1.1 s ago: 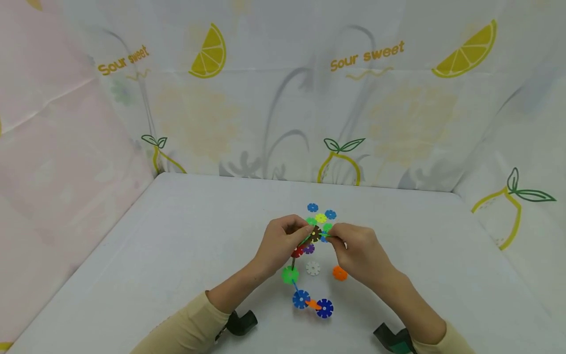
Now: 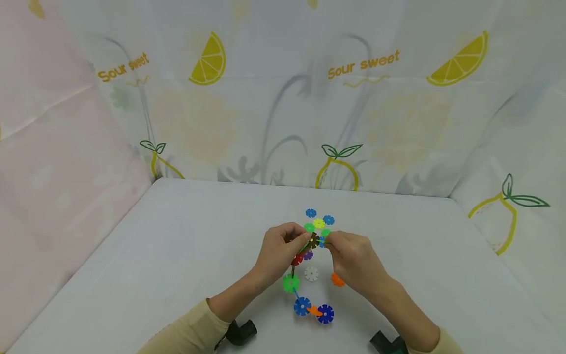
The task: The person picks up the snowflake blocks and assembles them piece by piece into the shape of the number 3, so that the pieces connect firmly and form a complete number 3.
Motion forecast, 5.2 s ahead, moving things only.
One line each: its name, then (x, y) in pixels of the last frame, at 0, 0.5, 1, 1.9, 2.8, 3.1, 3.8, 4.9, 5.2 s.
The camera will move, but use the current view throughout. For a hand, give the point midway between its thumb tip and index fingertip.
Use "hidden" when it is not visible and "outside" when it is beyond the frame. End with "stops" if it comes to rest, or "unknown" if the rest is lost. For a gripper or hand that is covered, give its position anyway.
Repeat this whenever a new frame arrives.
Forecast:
orange snowflake block: (338, 279) (338, 279) (338, 279) (339, 280) (332, 267) (331, 244) (333, 231) stops
left hand: (306, 239) (307, 237) (306, 234) (303, 232) (302, 231) (301, 229) (302, 230) stops
right hand: (321, 248) (322, 245) (325, 242) (334, 280) (328, 266) (325, 248) (328, 230) stops

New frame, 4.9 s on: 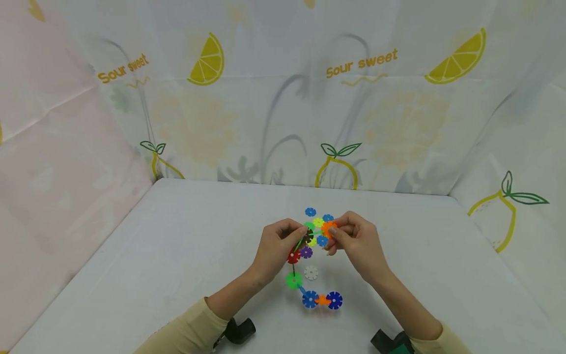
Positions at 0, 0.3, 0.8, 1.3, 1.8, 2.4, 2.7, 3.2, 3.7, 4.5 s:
multicolored snowflake block chain: (294, 271) (294, 271) (292, 271) (286, 261) (286, 243) (287, 205) (278, 211) (270, 211) (271, 211) (283, 209)
green snowflake block: (318, 233) (317, 233) (316, 234) (316, 231) (316, 223) (321, 213) (313, 219) (301, 224) (300, 231) (301, 237)
orange snowflake block: (330, 230) (329, 229) (327, 231) (327, 232) (328, 228) (329, 223) (321, 230) (307, 235) (302, 243) (298, 249)
blue snowflake block: (323, 241) (323, 241) (323, 241) (323, 241) (323, 241) (323, 241) (323, 241) (323, 241) (323, 241) (325, 254)
left hand: (302, 232) (302, 232) (302, 233) (301, 229) (292, 213) (301, 218) (298, 218) (291, 217) (293, 222) (297, 227)
right hand: (325, 230) (324, 230) (323, 231) (322, 232) (326, 229) (327, 230) (318, 236) (310, 244) (317, 242) (321, 253)

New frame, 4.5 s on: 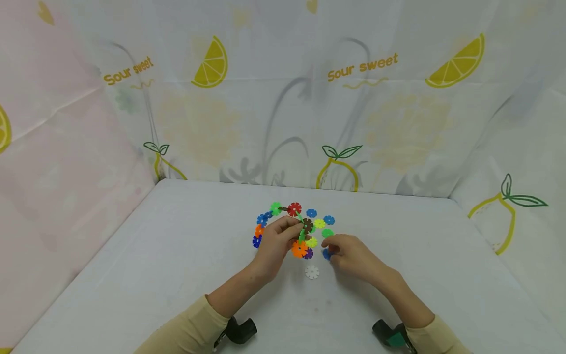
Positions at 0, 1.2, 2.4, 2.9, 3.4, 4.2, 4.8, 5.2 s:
multicolored snowflake block chain: (285, 209) (290, 209) (296, 216) (295, 216) (287, 208) (289, 208) (292, 211) (293, 211)
green snowflake block: (302, 237) (307, 244) (311, 250) (310, 249) (303, 241) stops
orange snowflake block: (300, 249) (301, 255) (304, 261) (302, 261) (296, 253) stops
blue snowflake block: (326, 254) (329, 242) (327, 237) (325, 237) (318, 228) (319, 230) stops
left hand: (298, 227) (304, 235) (308, 242) (307, 242) (299, 232) (301, 234) stops
right hand: (322, 254) (325, 245) (322, 241) (319, 241) (313, 251) (306, 275) (307, 281) (310, 282)

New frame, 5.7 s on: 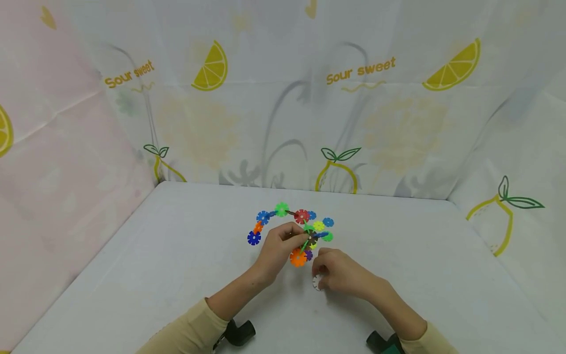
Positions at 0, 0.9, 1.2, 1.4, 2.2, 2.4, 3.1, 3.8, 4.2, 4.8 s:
multicolored snowflake block chain: (292, 213) (291, 213) (290, 212) (289, 212) (290, 213) (291, 214) (292, 214) (291, 216) (290, 217) (285, 231)
orange snowflake block: (298, 258) (297, 257) (296, 257) (296, 256) (298, 257) (299, 258) (299, 260) (299, 261) (305, 259) (310, 265)
white snowflake block: (317, 282) (321, 267) (324, 259) (330, 248) (334, 230) (334, 229) (330, 233) (330, 233) (330, 226) (328, 229)
right hand: (310, 283) (314, 267) (318, 258) (321, 249) (330, 229) (330, 229) (327, 231) stops

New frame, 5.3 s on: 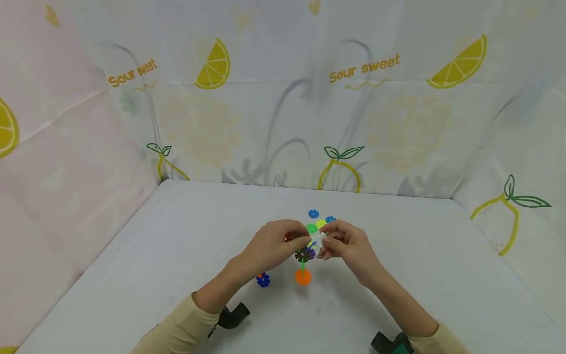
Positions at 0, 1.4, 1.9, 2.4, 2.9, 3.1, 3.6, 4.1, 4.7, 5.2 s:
green snowflake block: (303, 265) (299, 252) (307, 248) (304, 255) stops
orange snowflake block: (302, 278) (301, 264) (309, 258) (306, 267) (306, 271) (306, 271) (306, 266) stops
blue snowflake block: (312, 246) (300, 229) (309, 225) (308, 235) (307, 237) (308, 236) stops
white snowflake block: (319, 238) (306, 223) (315, 216) (315, 226) (315, 229) (315, 228) (311, 225) stops
yellow snowflake block: (314, 243) (314, 243) (314, 243) (313, 243) (318, 240) (322, 233) (326, 218) (324, 218) stops
left hand: (305, 242) (299, 224) (307, 220) (306, 229) (307, 232) (307, 231) (304, 227) stops
right hand: (317, 238) (310, 232) (308, 238) (310, 245) (318, 240) (319, 233) (323, 221) (321, 221) stops

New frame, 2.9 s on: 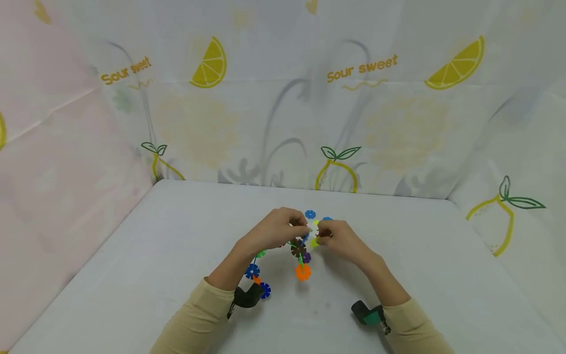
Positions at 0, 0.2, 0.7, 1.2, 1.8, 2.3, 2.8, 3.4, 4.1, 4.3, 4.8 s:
yellow snowflake block: (315, 242) (319, 234) (323, 220) (321, 220) (319, 221) stops
right hand: (315, 241) (316, 234) (320, 222) (318, 222) (316, 225) (315, 224) (313, 226) (313, 224) (319, 222) (321, 225) (322, 234)

